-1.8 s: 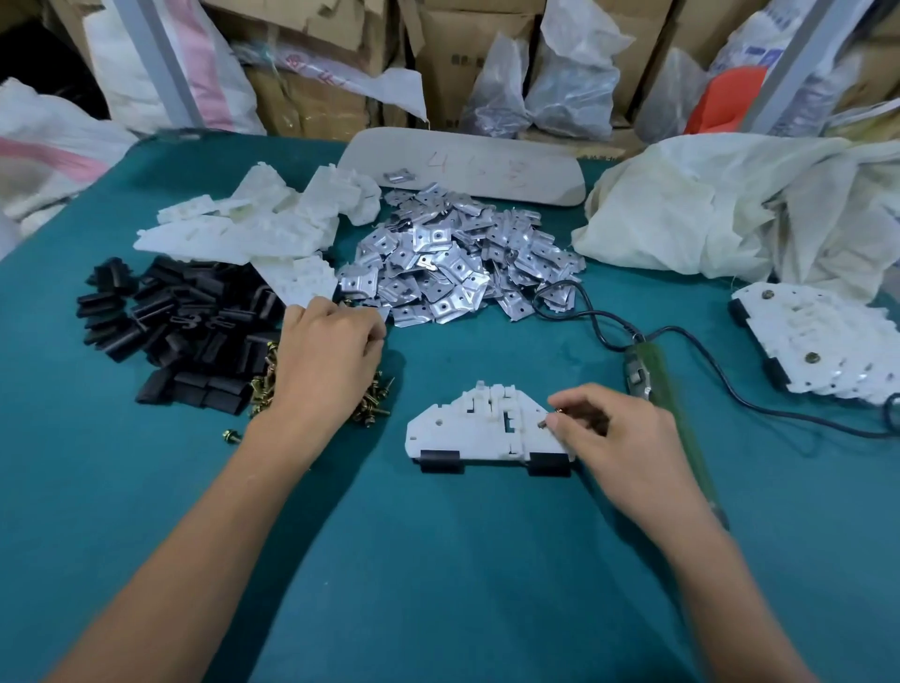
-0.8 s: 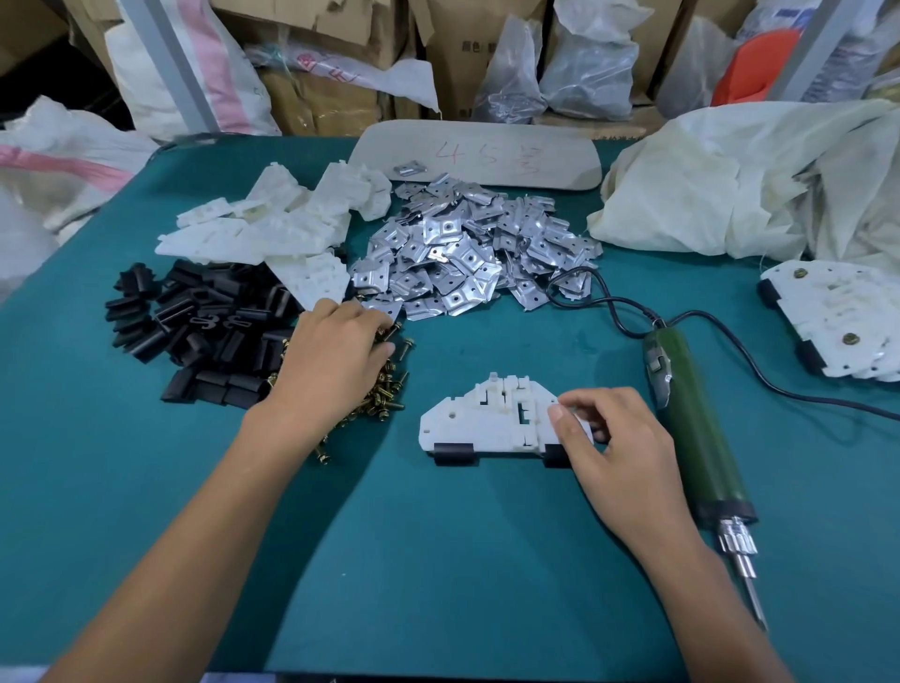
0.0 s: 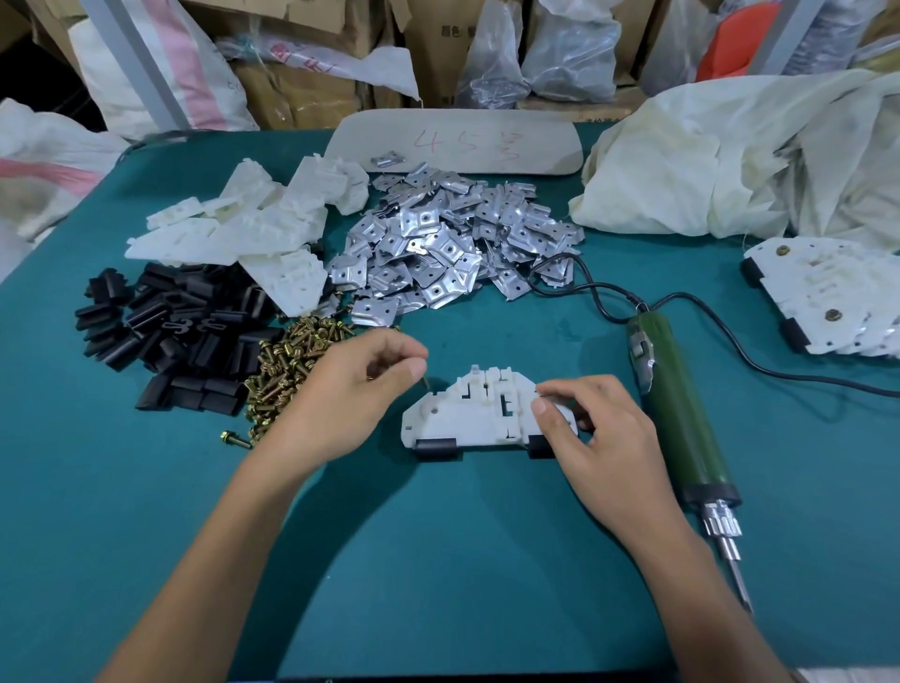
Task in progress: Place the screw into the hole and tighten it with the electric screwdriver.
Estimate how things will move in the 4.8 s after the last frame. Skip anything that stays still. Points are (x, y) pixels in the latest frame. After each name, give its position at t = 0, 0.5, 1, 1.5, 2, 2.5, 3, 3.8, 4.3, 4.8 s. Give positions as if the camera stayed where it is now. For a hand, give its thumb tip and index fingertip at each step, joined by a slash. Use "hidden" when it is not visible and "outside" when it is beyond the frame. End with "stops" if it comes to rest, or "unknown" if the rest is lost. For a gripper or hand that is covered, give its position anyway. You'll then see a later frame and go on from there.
assembled white plastic board: (481, 414) (483, 413) (490, 412) (488, 412) (488, 403) (497, 410) stops
brass screw: (426, 382) (433, 402) (433, 402) (433, 402) (433, 393) hidden hidden hidden hidden hidden
green electric screwdriver: (681, 413) (681, 413) (681, 413) (681, 413) (681, 413) (674, 408) (741, 360) (671, 205) (655, 198) (656, 206)
left hand: (418, 363)/(425, 359) (433, 394)/(443, 389) (440, 415)/(444, 404) (438, 415)/(448, 388) (446, 403)/(447, 375) (503, 416)/(485, 358) (534, 451)/(504, 352) stops
right hand: (542, 404)/(538, 393) (540, 406)/(536, 395) (534, 412)/(535, 400) (533, 410)/(538, 400) (536, 401)/(538, 397) (630, 413)/(676, 380) (751, 330)/(698, 333) (588, 217)/(606, 232) (559, 230)/(579, 248) (562, 231)/(585, 249)

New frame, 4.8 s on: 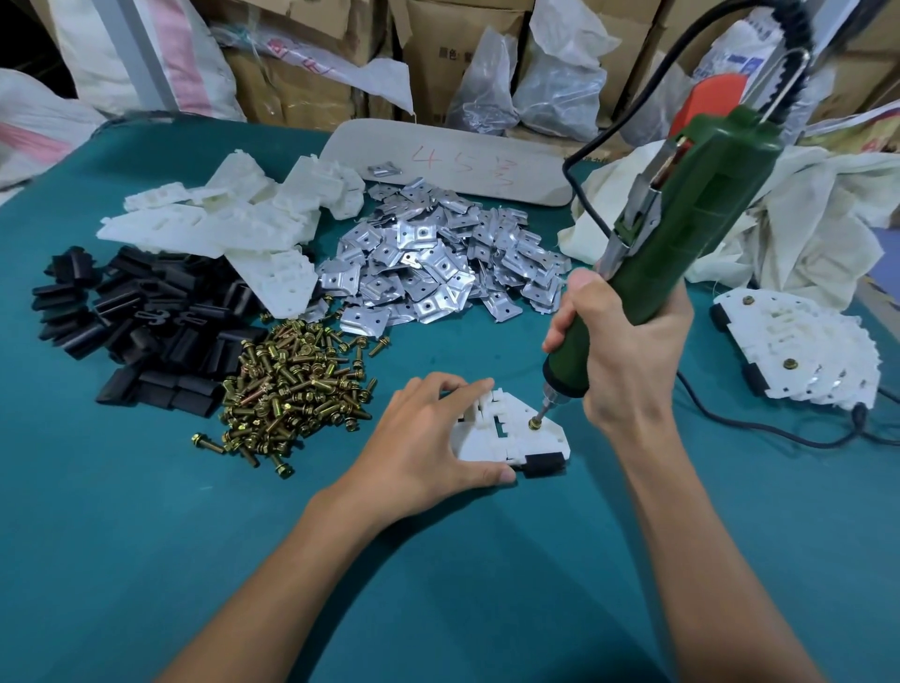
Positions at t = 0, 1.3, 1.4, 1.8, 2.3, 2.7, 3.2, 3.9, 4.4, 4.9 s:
assembled white plastic board: (491, 431) (490, 428) (490, 427) (488, 428) (477, 417) (490, 417) (497, 428) (497, 427) (498, 433) (498, 426)
green electric screwdriver: (668, 253) (669, 253) (677, 252) (717, 234) (782, 247) (752, 242) (687, 239) (663, 248) (638, 244) (622, 373)
left hand: (516, 473)/(493, 373) (517, 469)/(490, 374) (516, 467)/(490, 374) (498, 472)/(503, 374) (480, 383)/(411, 409) (510, 449)/(487, 374) (526, 458)/(493, 391) (533, 454)/(491, 389) (528, 463)/(495, 392) (537, 459)/(498, 393)
right hand: (570, 264)/(588, 283) (573, 257)/(586, 295) (579, 258)/(590, 292) (611, 233)/(619, 275) (670, 233)/(671, 276) (638, 236)/(640, 276) (583, 241)/(589, 270) (573, 268)/(576, 283) (564, 267)/(579, 280) (588, 353)/(583, 368)

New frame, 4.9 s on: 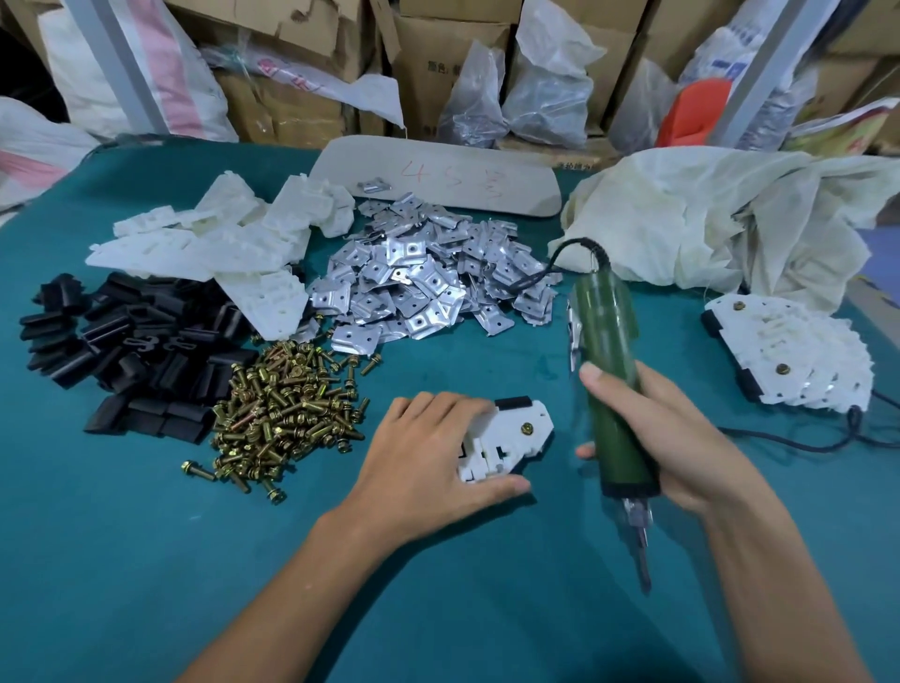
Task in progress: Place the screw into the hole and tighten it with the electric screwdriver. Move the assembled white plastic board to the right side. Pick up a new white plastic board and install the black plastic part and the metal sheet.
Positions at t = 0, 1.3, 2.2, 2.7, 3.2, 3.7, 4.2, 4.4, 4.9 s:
assembled white plastic board: (492, 442) (727, 321) (740, 338) stops
green electric screwdriver: (613, 387) (627, 438) (618, 425) (631, 383) (668, 427) stops
white plastic board: (267, 303) (267, 303) (267, 303) (267, 303) (275, 294) (229, 266) (456, 304) (472, 332) (507, 406)
left hand: (531, 476)/(491, 408) (443, 381)/(474, 387) (457, 403)/(469, 395) (468, 410)/(478, 401) (304, 297)/(264, 285) (190, 190)/(196, 235) (357, 296)/(358, 266) (383, 319)/(381, 288) (479, 483)/(510, 467)
right hand: (578, 368)/(575, 382) (734, 310)/(754, 267) (603, 458)/(607, 372) (587, 400)/(594, 348) (496, 397)/(494, 384) (493, 395)/(490, 384) (549, 348)/(495, 364) (567, 340)/(520, 369) (532, 367)/(513, 342)

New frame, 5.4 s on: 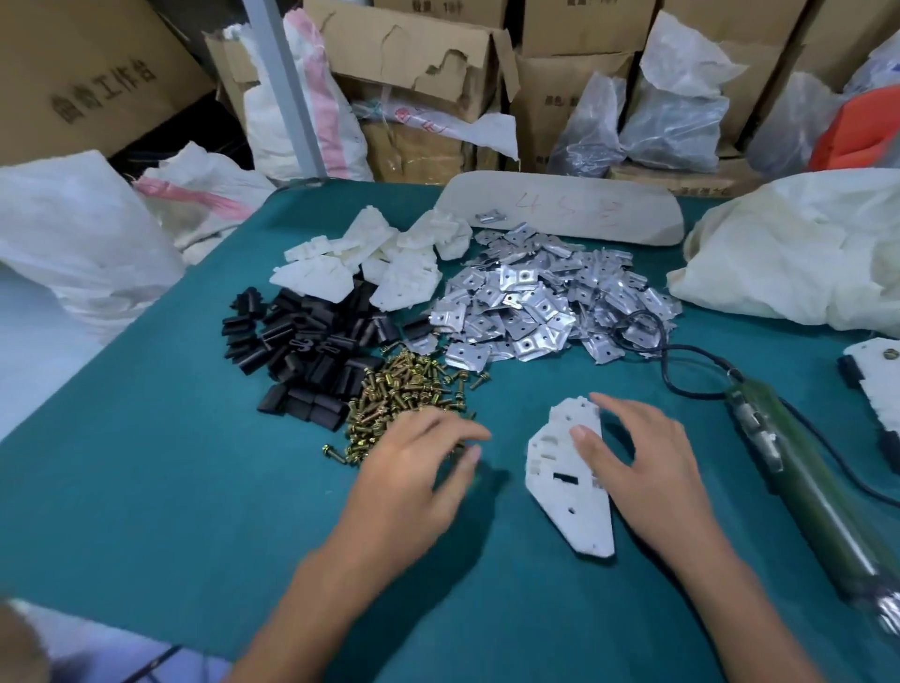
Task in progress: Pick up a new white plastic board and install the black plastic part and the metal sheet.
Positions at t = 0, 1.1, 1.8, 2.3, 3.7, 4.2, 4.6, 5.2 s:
white plastic board: (571, 476) (569, 475) (569, 475) (570, 474) (577, 453) (570, 453) (562, 450) (510, 398)
black plastic clip: hidden hidden hidden hidden (612, 419) (592, 402) (582, 390) (515, 337)
black plastic clip: hidden hidden hidden hidden (526, 379) (526, 379) (526, 379) (547, 376)
left hand: (473, 448)/(482, 436) (344, 375)/(342, 364) (317, 356)/(322, 345) (317, 352)/(325, 350) (599, 436)/(565, 400) (592, 418)/(564, 399) (576, 403)/(562, 403) (509, 357)/(502, 366)
right hand: (577, 431)/(588, 395) (600, 430)/(594, 419) (610, 423)/(597, 420) (612, 419)/(603, 413) (627, 416)/(611, 395) (594, 394)/(607, 382) (586, 385)/(597, 373) (558, 377)/(545, 363)

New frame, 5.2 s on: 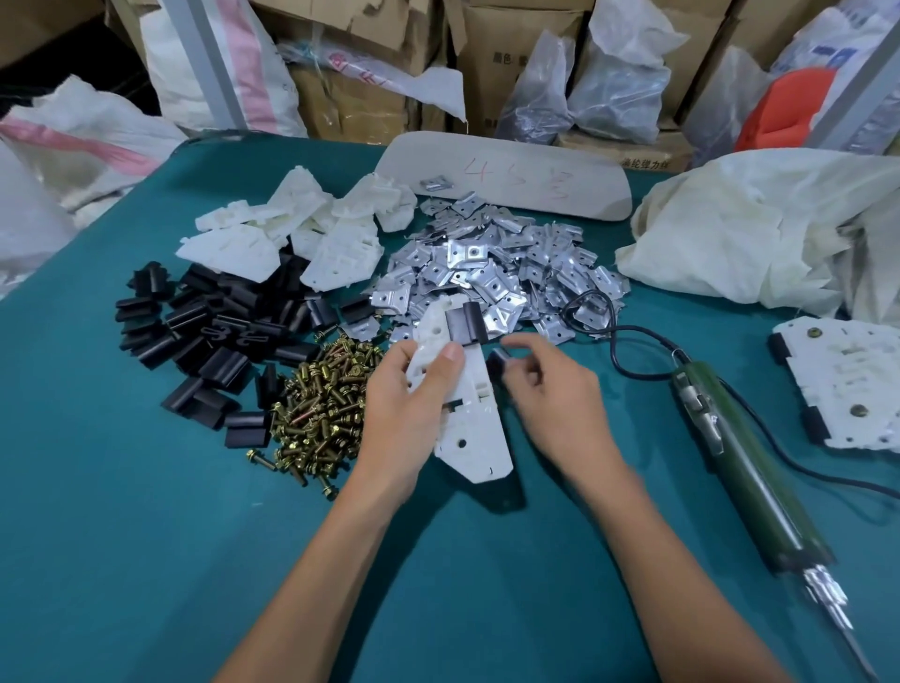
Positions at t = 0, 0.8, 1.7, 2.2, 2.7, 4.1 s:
white plastic board: (461, 391) (481, 380) (478, 379) (479, 381) (527, 428) (539, 456)
black plastic clip: (465, 324) (480, 322) (479, 325) (478, 327) (535, 369) (561, 404)
black plastic clip: (499, 363) (545, 418) (530, 418) (532, 423) (576, 476) (615, 520)
left hand: (460, 347)/(452, 355) (490, 395)/(458, 351) (487, 394)/(449, 350) (491, 394)/(451, 354) (534, 437)/(505, 391) (490, 393)/(451, 351)
right hand: (511, 363)/(497, 348) (546, 413)/(524, 404) (530, 417)/(525, 402) (534, 411)/(532, 404) (601, 378)/(578, 403) (599, 382)/(585, 395)

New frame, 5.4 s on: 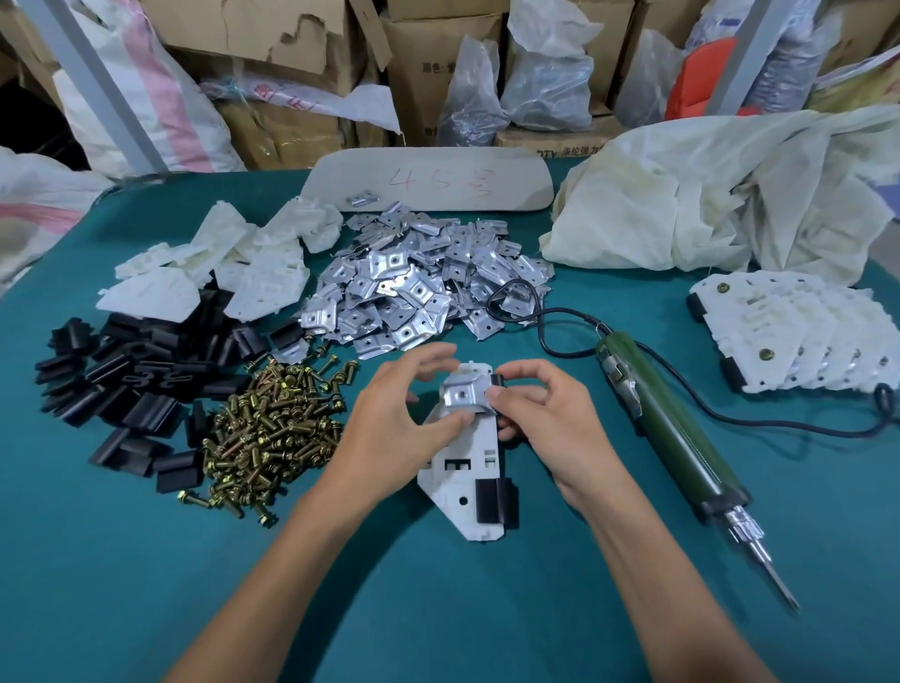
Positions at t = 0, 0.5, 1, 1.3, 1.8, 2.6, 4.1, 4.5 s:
black plastic clip: (498, 383) (492, 384) (497, 379) (495, 377) (500, 396) stops
black plastic clip: (495, 501) (495, 501) (469, 499) (477, 500) (514, 488) (514, 488) (517, 498) (515, 490)
small metal sheet: hidden hidden hidden hidden hidden (429, 325) (468, 486) (482, 492)
left hand: (469, 412)/(453, 347) (468, 417)/(465, 354) (454, 394)/(453, 419) (445, 391)/(466, 410) (410, 342)/(400, 333) (449, 349)/(425, 313) (466, 510)/(465, 460) (486, 519)/(480, 463)
right hand: (486, 390)/(494, 376) (477, 393)/(487, 376) (486, 390)/(490, 366) (480, 387)/(483, 358) (497, 373)/(493, 357) (508, 371)/(498, 359) (538, 475)/(514, 464) (519, 487)/(504, 479)

